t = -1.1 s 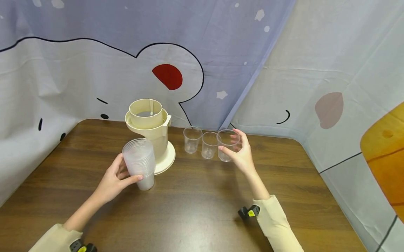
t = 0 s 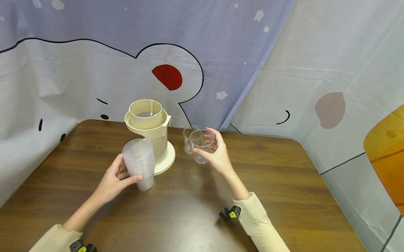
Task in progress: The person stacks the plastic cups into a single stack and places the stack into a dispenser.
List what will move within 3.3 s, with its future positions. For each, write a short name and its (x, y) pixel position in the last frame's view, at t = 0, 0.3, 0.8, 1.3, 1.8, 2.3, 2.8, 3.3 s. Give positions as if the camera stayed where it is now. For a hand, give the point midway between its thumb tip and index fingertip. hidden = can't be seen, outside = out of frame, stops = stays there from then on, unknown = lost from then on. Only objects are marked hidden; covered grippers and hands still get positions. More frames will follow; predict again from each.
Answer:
clear plastic cup: (201, 146) (194, 145) (185, 146) (179, 144) (172, 141) (163, 138) (159, 133) hidden
right hand: (201, 139) (193, 138) (184, 139) (177, 137) (170, 134) (162, 130) (158, 125) unknown

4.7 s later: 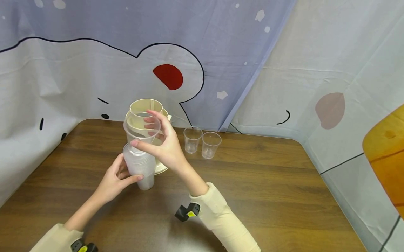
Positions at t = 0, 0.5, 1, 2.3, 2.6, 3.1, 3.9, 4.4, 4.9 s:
clear plastic cup: (143, 133) (142, 138) (139, 144) (139, 152) (140, 154) (140, 155) (140, 155) hidden hidden
right hand: (142, 127) (142, 131) (140, 135) (139, 144) (137, 146) (139, 144) (143, 143) (158, 139) (174, 141)

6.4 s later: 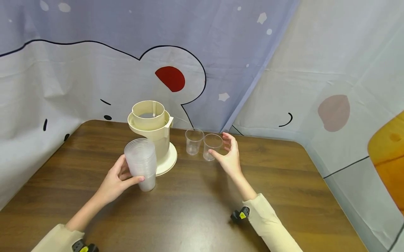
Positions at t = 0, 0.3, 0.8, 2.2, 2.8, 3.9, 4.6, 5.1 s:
clear plastic cup: (212, 147) (212, 147) (212, 147) (211, 147) (213, 148) (208, 156) (197, 155) (186, 151)
right hand: (216, 141) (218, 142) (216, 142) (213, 143) (214, 143) (209, 150) (198, 147) (188, 143)

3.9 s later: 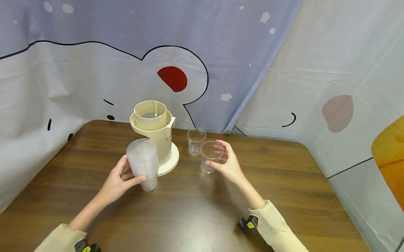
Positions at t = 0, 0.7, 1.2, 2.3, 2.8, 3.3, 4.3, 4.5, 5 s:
clear plastic cup: (210, 157) (199, 155) (187, 151) (171, 137) (166, 129) (156, 127) (148, 134) (147, 135) (145, 143)
right hand: (211, 151) (200, 148) (190, 143) (173, 128) (168, 122) (158, 120) unknown

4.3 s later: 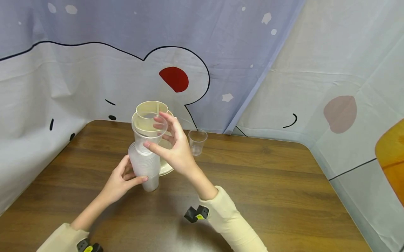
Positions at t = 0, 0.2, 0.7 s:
clear plastic cup: (150, 133) (149, 135) (147, 143)

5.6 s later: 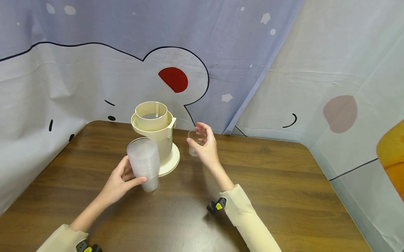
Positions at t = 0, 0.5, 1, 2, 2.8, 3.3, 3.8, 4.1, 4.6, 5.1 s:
clear plastic cup: (196, 143) (196, 143) (196, 143) (196, 143) (192, 145) (192, 144) (190, 140) (188, 138) (180, 136) (169, 131)
right hand: (192, 131) (195, 132) (199, 134) (196, 138) (194, 137) (193, 133) (190, 128) (187, 126) (178, 122) (172, 119)

